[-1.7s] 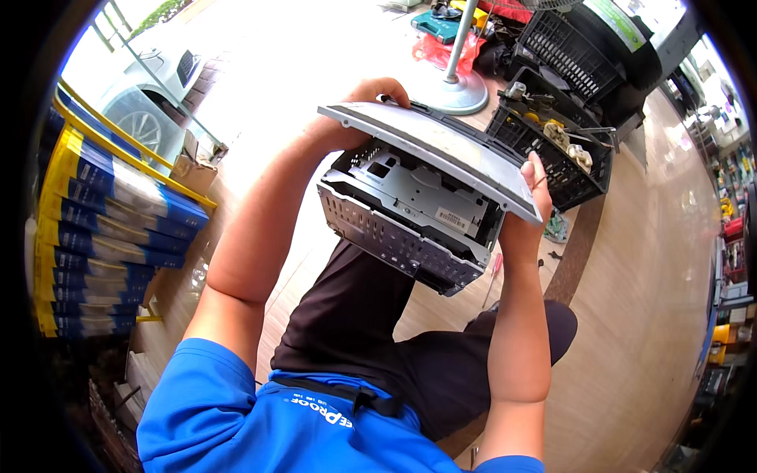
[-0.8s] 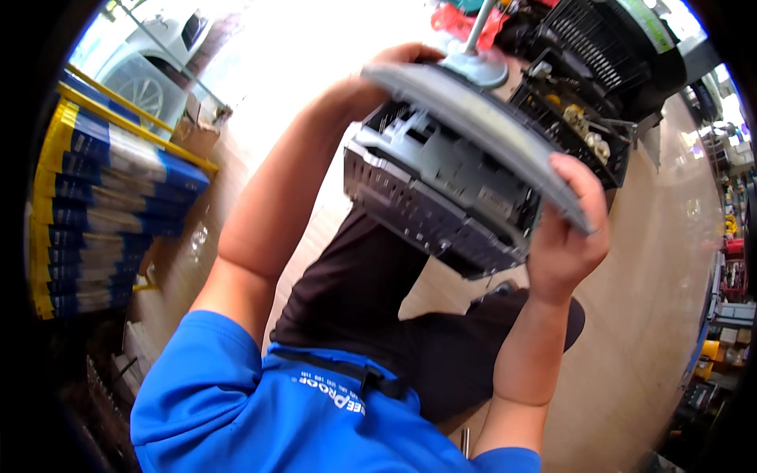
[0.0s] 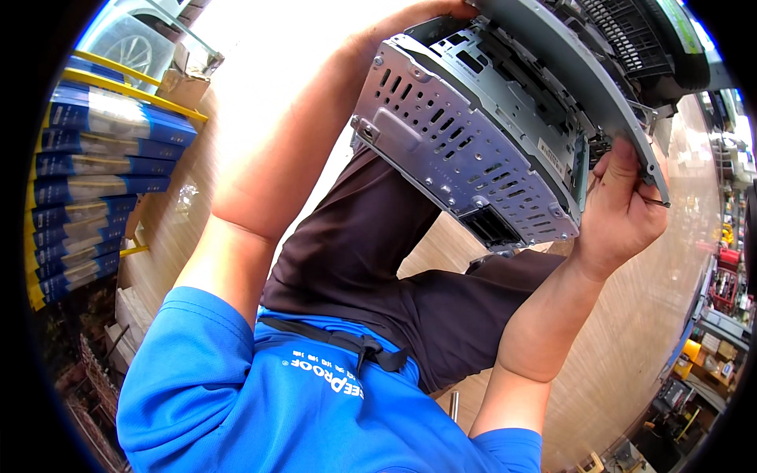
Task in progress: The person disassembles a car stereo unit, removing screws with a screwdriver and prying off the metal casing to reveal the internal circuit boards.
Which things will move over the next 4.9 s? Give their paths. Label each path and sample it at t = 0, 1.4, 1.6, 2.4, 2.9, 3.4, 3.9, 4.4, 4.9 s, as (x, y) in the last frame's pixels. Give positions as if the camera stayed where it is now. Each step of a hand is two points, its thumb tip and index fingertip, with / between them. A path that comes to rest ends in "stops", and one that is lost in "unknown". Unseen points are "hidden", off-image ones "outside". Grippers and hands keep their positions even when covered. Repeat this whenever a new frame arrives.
car stereo unit with black faceplate: (473, 136) (471, 135) (470, 136) (475, 135) (476, 164) (485, 113) (479, 114) (475, 109) (473, 102)
gray metal stereo cover plate: (580, 77) (573, 77) (568, 74) (556, 86) (512, 116) (486, 103) (482, 117) (477, 107) (476, 94)
small green-handled screwdriver: (651, 200) (640, 205) (636, 203) (626, 205) (607, 200) (598, 212) (583, 215) (582, 213) hidden
left hand: (460, 32)/(469, 16) (461, 37)/(471, 19) (463, 37)/(470, 18) (464, 39)/(472, 19) (468, 30)/(481, 9) (423, 5)/outside (421, 5)/outside (409, 4)/outside (393, 3)/outside
right hand: (618, 138)/(622, 128) (612, 144)/(614, 134) (605, 139)/(607, 132) (600, 149)/(608, 131) (569, 175)/(578, 133) (553, 200)/(564, 147) (526, 253)/(552, 141) (521, 250)/(560, 132) (525, 217)/(574, 123)

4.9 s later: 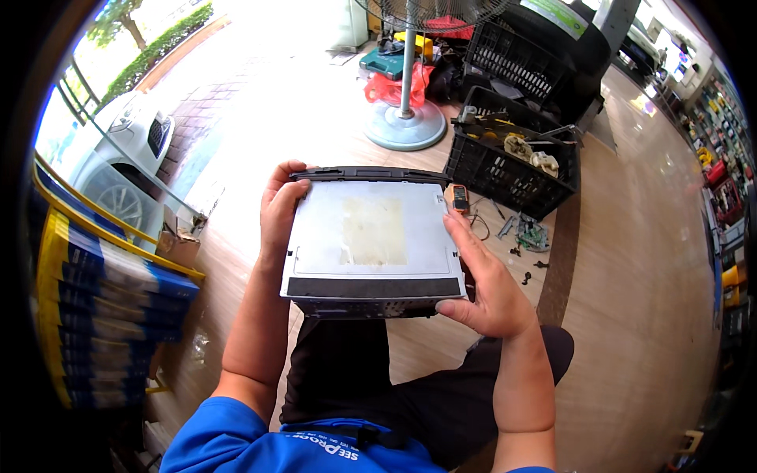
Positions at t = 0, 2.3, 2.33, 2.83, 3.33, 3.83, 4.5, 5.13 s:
car stereo unit with black faceplate: (374, 244) (342, 248) (343, 248) (351, 242) (363, 238) (359, 243) (352, 246) (349, 248)
gray metal stereo cover plate: (374, 236) (343, 255) (343, 256) (340, 251) (341, 248) (344, 252) (347, 254) (337, 259)
left hand: (306, 184)/(306, 165) (328, 227)/(315, 175) (328, 227)/(314, 175) (315, 226)/(306, 171) (320, 224)/(314, 173) (322, 224)/(314, 172) (329, 220)/(318, 175) (316, 231)/(305, 175)
right hand: (433, 309)/(454, 220) (392, 320)/(413, 237) (391, 320)/(413, 237) (385, 315)/(417, 232) (384, 321)/(407, 245) (394, 317)/(417, 253) (401, 312)/(425, 254) (386, 322)/(414, 254)

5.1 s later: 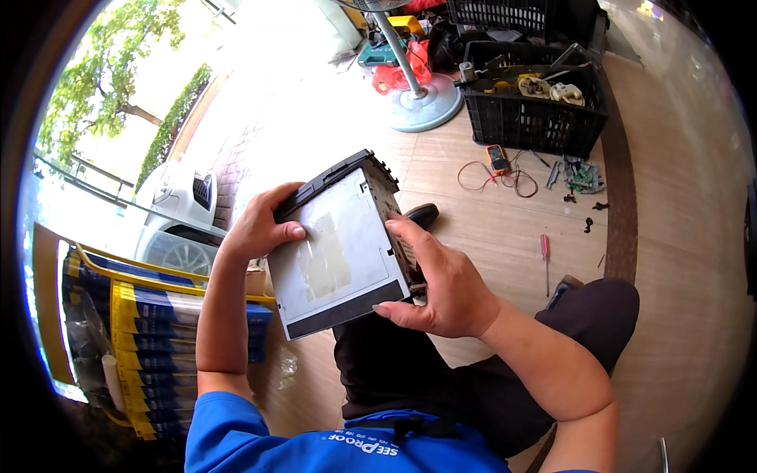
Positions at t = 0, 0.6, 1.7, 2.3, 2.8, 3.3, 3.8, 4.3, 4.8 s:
car stereo unit with black faceplate: (341, 242) (348, 251) (330, 262) (331, 260) (333, 265) (338, 256) (339, 250) (348, 250) (351, 250)
gray metal stereo cover plate: (331, 255) (319, 268) (314, 275) (323, 272) (334, 274) (341, 265) (342, 255) (349, 248) (351, 250)
left hand: (309, 236)/(302, 188) (302, 246)/(292, 198) (283, 228)/(277, 212) (289, 227)/(277, 211) (269, 231)/(266, 204) (268, 248)/(274, 211) (265, 238)/(274, 202) (277, 225)/(284, 201) (280, 226)/(288, 201)
right hand: (380, 306)/(393, 232) (370, 337)/(370, 257) (362, 344)/(366, 267) (376, 332)/(374, 264) (385, 339)/(395, 258) (399, 331)/(414, 241) (405, 319)/(428, 221) (397, 307)/(425, 213) (400, 309)/(419, 209)

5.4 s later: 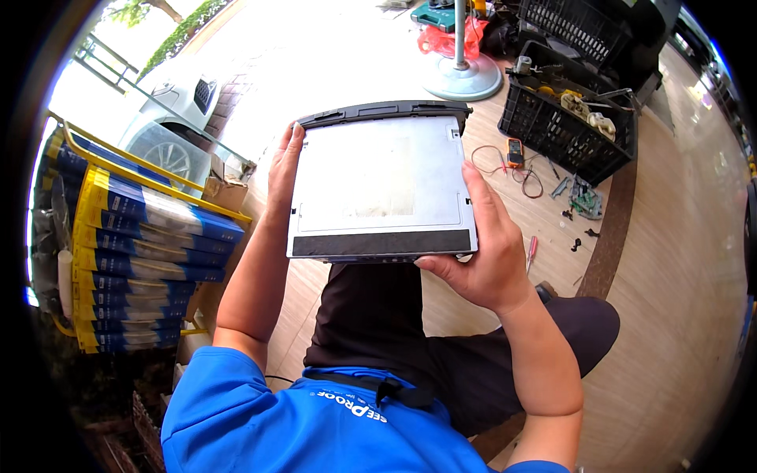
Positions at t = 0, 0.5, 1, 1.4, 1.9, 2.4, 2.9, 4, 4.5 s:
gray metal stereo cover plate: (381, 187) (394, 180) (383, 185) (496, 98) (566, 99) (568, 100) hidden (560, 94) (477, 138)
right hand: (415, 261)/(475, 164) (437, 245)/(482, 171) (485, 215)/(465, 183) (553, 186)/(544, 171) (595, 157)/(584, 169) (601, 160)/(590, 170) unknown

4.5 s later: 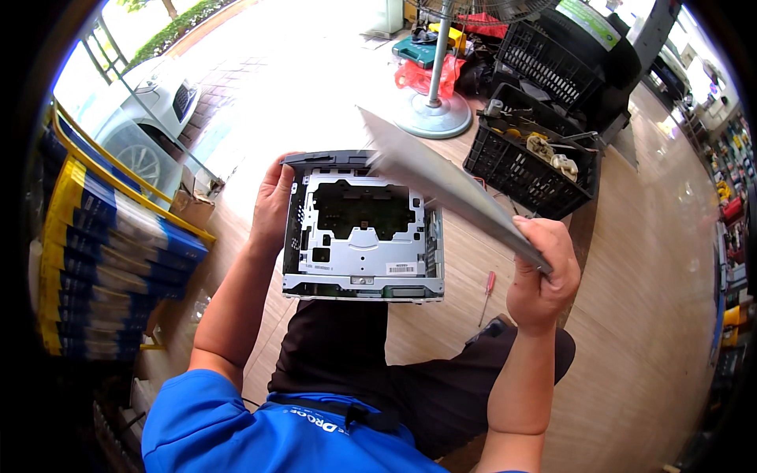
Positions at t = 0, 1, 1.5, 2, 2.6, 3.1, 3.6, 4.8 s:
car stereo unit with black faceplate: (363, 229) (378, 222) (369, 221) (367, 221) (367, 222) (360, 227) (365, 226) (357, 218)
gray metal stereo cover plate: (450, 187) (375, 233) (366, 235) (362, 229) (363, 231) (361, 240) (365, 235) (358, 226)
right hand: (517, 239)/(521, 224) (458, 268)/(455, 247) (449, 267)/(445, 245) (450, 264)/(443, 242) (451, 265)/(441, 238) (446, 275)/(437, 231) (428, 293)/(443, 232) (416, 289)/(440, 233)

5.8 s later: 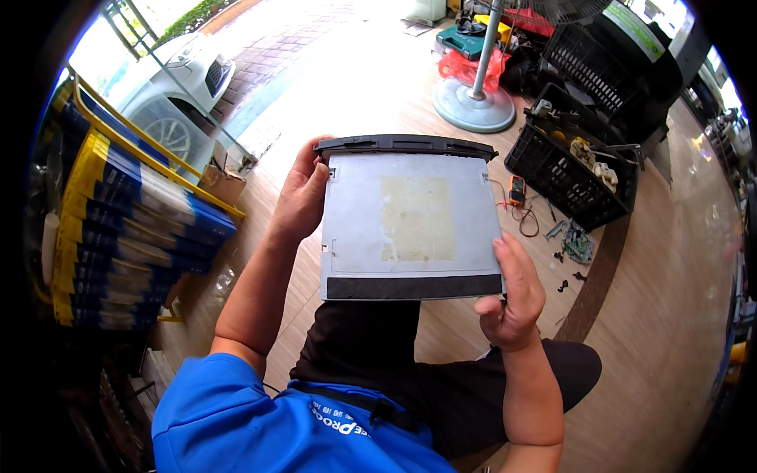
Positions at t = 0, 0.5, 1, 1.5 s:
right hand: (466, 305)/(498, 239) (466, 311)/(497, 244) (488, 299)/(505, 236) (487, 291)/(509, 231)

